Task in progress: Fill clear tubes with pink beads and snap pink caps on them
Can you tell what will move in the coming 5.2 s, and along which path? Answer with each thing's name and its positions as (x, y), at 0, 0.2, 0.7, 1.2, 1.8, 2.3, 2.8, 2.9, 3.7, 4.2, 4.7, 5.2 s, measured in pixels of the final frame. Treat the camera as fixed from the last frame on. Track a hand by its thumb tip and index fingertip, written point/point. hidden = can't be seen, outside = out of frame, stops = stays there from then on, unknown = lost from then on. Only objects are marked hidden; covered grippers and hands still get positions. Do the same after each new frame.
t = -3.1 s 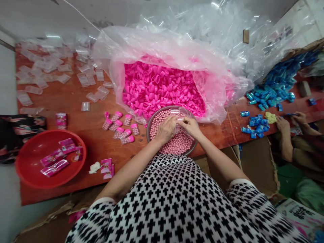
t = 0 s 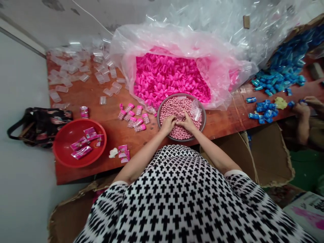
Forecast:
clear bead tube: (177, 121) (178, 119) (178, 117) (176, 113) (174, 110) (170, 109) (164, 107) (163, 108) (163, 108) (161, 106) (162, 101) (168, 101)
left hand: (176, 121)/(178, 120) (175, 119)/(176, 118) (180, 119)/(180, 113) (175, 115)/(175, 112) (172, 109)/(172, 107) (169, 107)/(169, 105) (163, 108)/(163, 106) (162, 109)/(162, 106) (162, 108)/(162, 106) (160, 106)/(160, 105) (162, 99)/(162, 98) (168, 100)/(168, 98)
right hand: (175, 122)/(181, 108) (178, 125)/(182, 109) (183, 120)/(178, 115) (186, 110)/(182, 104) (181, 87)/(182, 87) (180, 85)/(180, 84) (156, 94)/(155, 89) (155, 94)/(154, 90) (193, 89)/(191, 80) (178, 76)/(178, 78) unknown

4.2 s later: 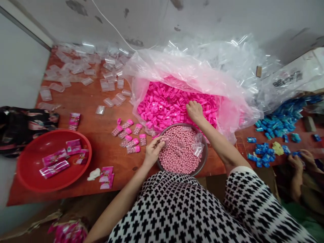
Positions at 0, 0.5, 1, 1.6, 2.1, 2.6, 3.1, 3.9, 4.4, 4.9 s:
clear bead tube: (165, 140) (168, 136) (175, 140) (182, 145) (183, 149) (180, 145) (181, 150) (176, 148) (177, 159) (135, 145)
pink plastic cap: hidden hidden (182, 137) (188, 144) (186, 150) (188, 148) (186, 147) (184, 147) (181, 158) (141, 143)
left hand: (164, 142)/(165, 137) (168, 136)/(169, 131) (176, 144)/(176, 138) (186, 152)/(184, 145) (189, 152)/(189, 146) (182, 149)/(181, 141) (185, 157)/(188, 151) (180, 157)/(181, 147) (180, 166)/(185, 159) (138, 153)/(139, 145)

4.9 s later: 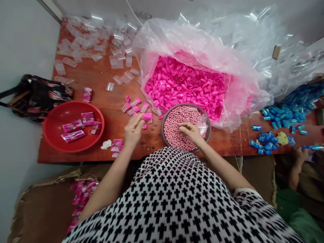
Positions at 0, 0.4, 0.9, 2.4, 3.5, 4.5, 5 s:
clear bead tube: (143, 117) (134, 117) stops
pink plastic cap: (148, 117) (138, 116) stops
clear bead tube: hidden (188, 121) (188, 124) (184, 124) (185, 127) (183, 128) (180, 126)
pink plastic cap: hidden hidden hidden (214, 108) (189, 124) (187, 125) (184, 123)
left hand: (146, 122)/(147, 116) (175, 125)/(176, 120) (189, 127)/(190, 122) (188, 122)/(190, 120) (187, 130)/(189, 127) (187, 132)/(187, 133) (184, 127)/(183, 127)
right hand: (181, 127)/(179, 125) (187, 122)/(188, 117) (193, 130)/(192, 123) (211, 107)/(213, 105) (189, 134)/(190, 130) (186, 134)/(187, 131) (184, 132)/(183, 119)

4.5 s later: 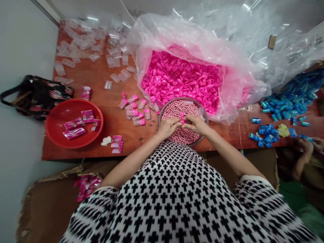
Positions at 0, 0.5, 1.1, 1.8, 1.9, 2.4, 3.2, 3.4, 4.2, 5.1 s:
clear bead tube: (180, 122) (176, 119) (174, 116) (136, 118) (134, 123) stops
pink plastic cap: (182, 118) (179, 116) (176, 113) (141, 115) (138, 121) stops
clear bead tube: hidden hidden hidden (183, 125) (183, 124) (184, 123) (185, 121) (186, 118) (184, 119) (183, 116)
left hand: (182, 123)/(183, 125) (178, 118)/(178, 119) (177, 114)/(176, 116) (141, 113)/(140, 110) (153, 116)/(152, 111) (184, 124)/(185, 120) (186, 121)/(185, 118) (185, 119)/(185, 117) (184, 121)/(185, 119) (184, 117)/(183, 115)
right hand: (181, 126)/(183, 123) (179, 124)/(178, 111) (175, 123)/(176, 109) (182, 128)/(183, 122) (181, 127)/(182, 122) (185, 126)/(184, 119) (185, 125)/(183, 117) (185, 123)/(184, 115) (183, 124)/(184, 123) (210, 109)/(209, 110)

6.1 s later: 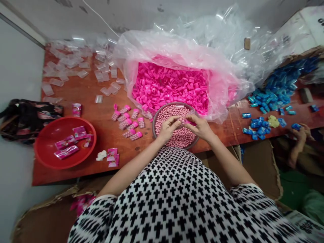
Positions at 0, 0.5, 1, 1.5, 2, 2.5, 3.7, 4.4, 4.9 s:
clear bead tube: (180, 122) (177, 122) (177, 125) (176, 127) (169, 133) (128, 131) (122, 132) stops
pink plastic cap: (183, 120) (180, 120) (181, 123) (181, 127) (172, 130) (132, 128) (126, 130) stops
clear bead tube: (147, 115) (147, 115) (147, 115) (147, 115) (147, 115) (145, 116) (145, 114) (174, 123) (174, 121)
left hand: (181, 122)/(182, 119) (177, 125)/(179, 120) (178, 125)/(181, 123) (176, 128)/(178, 125) (168, 131)/(171, 128) (131, 129)/(131, 125) (145, 113)/(146, 110) (176, 124)/(176, 122) (173, 121)/(174, 119)
right hand: (185, 125)/(185, 121) (180, 124)/(180, 118) (180, 127)/(179, 123) (183, 125)/(180, 123) (169, 127)/(164, 131) (145, 118)/(146, 118) (169, 90)/(173, 89) (174, 126)/(174, 123) (177, 123)/(176, 116)

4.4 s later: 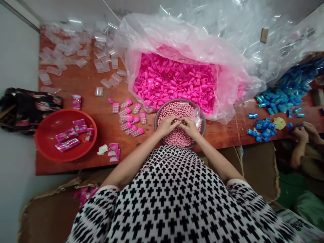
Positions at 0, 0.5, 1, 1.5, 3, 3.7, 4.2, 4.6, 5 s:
clear bead tube: (178, 122) (178, 120) (168, 119) (156, 117) (145, 112) (140, 99) (158, 111) (170, 118) (171, 124)
pink plastic cap: hidden hidden hidden hidden (143, 80) (150, 98) (162, 111) (173, 114) (174, 122)
left hand: (179, 123)/(180, 121) (177, 120)/(179, 117) (168, 121)/(170, 117) (156, 118)/(158, 115) (143, 112)/(147, 111) (140, 101)/(142, 99) (158, 112)/(159, 110) (170, 120)/(170, 115) (173, 125)/(175, 121)
right hand: (177, 125)/(177, 121) (182, 123)/(180, 115) (177, 124)/(178, 122) (163, 85)/(161, 85) (142, 79)/(145, 81) (153, 91)/(157, 89) (165, 117)/(160, 112) (178, 116)/(172, 109) (178, 126)/(174, 123)

